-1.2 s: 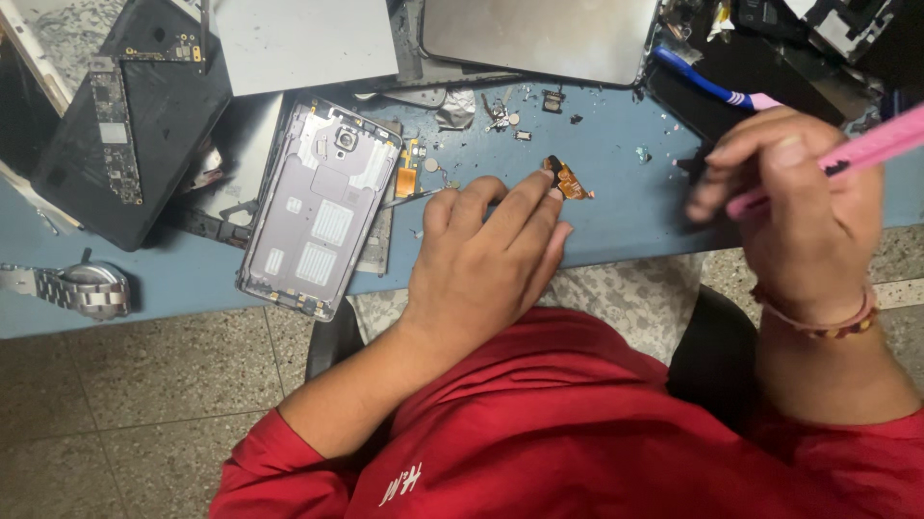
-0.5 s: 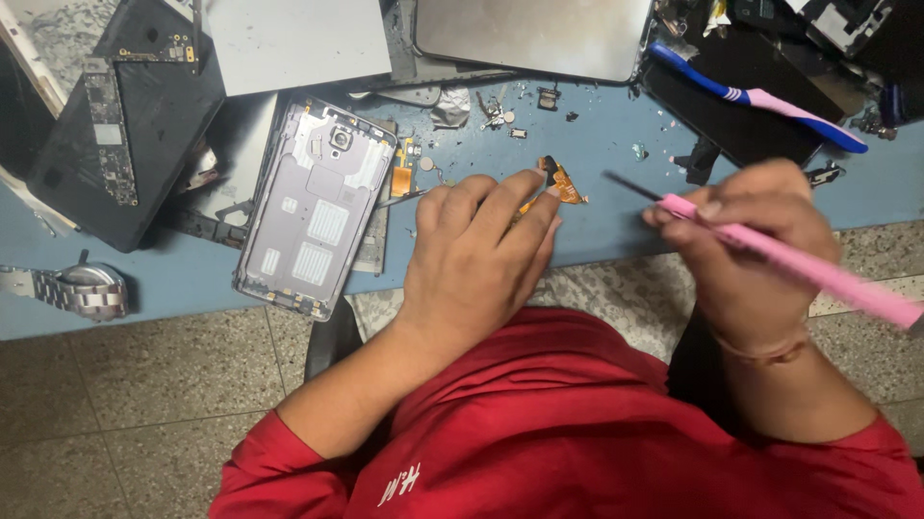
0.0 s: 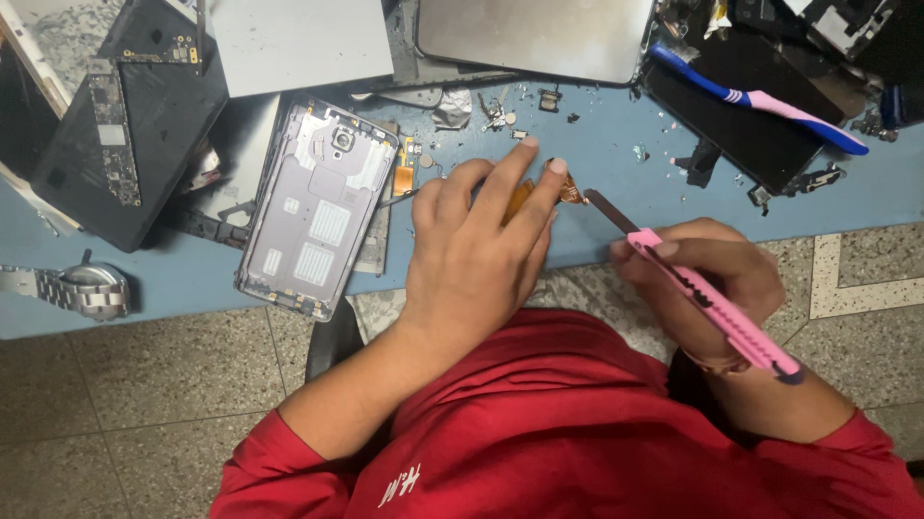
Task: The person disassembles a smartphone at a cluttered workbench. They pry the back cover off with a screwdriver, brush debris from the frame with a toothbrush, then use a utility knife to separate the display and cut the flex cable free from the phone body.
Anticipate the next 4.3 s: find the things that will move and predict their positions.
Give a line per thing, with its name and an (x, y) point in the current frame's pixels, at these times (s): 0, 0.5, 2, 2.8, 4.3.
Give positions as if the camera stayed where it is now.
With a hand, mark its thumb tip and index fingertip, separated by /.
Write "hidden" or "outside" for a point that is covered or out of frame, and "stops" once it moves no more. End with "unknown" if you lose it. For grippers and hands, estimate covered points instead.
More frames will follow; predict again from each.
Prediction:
pink utility knife: (700, 291) (744, 283) (658, 241) (609, 235) (629, 247)
orange flex cable: (563, 189) (562, 187) (571, 240) (560, 236) (525, 243)
left hand: (545, 220)/(557, 169) (549, 227)/(557, 182) (552, 246)/(565, 224) (548, 233)/(553, 209) (511, 219)/(473, 189)
right hand: (629, 259)/(656, 244) (687, 276)/(693, 246) (593, 224)/(617, 183) (576, 208)/(589, 182) (602, 206)/(635, 163)

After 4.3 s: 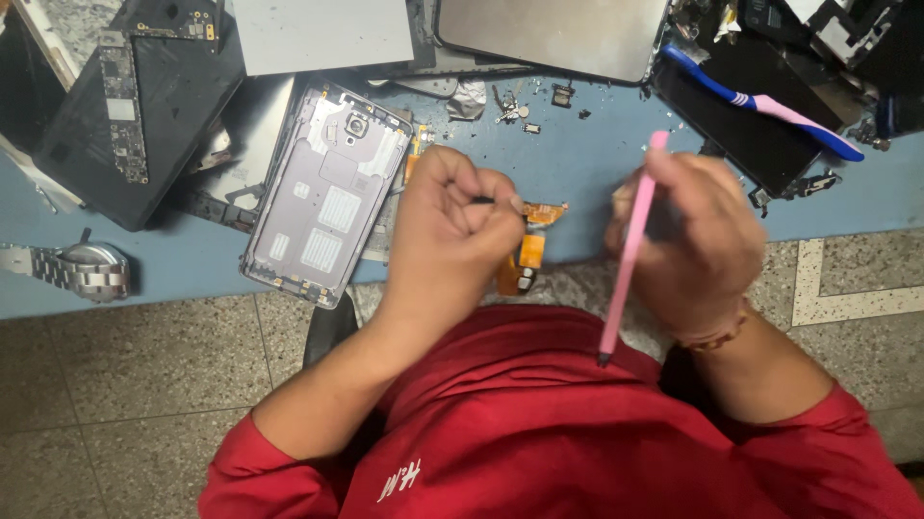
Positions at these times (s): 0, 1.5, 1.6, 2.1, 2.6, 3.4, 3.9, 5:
pink utility knife: (632, 245) (663, 237) (667, 233) (724, 203) (680, 214) (678, 211) (693, 228) (674, 191)
orange flex cable: (531, 238) (561, 233) (557, 246) (553, 239) (562, 234) (570, 234) (573, 249) (590, 252)
left hand: (516, 214)/(479, 183) (549, 237)/(495, 232) (537, 230)/(487, 220) (531, 214)/(478, 195) (541, 228)/(508, 193) (549, 232)/(551, 204) (561, 243)/(562, 228) (581, 281)/(600, 221)
right hand: (606, 205)/(643, 162) (577, 226)/(579, 222) (582, 223)/(583, 228) (628, 203)/(620, 194) (590, 230)/(586, 226) (587, 239)/(589, 233) (586, 238)/(594, 236) (594, 214)/(588, 225)

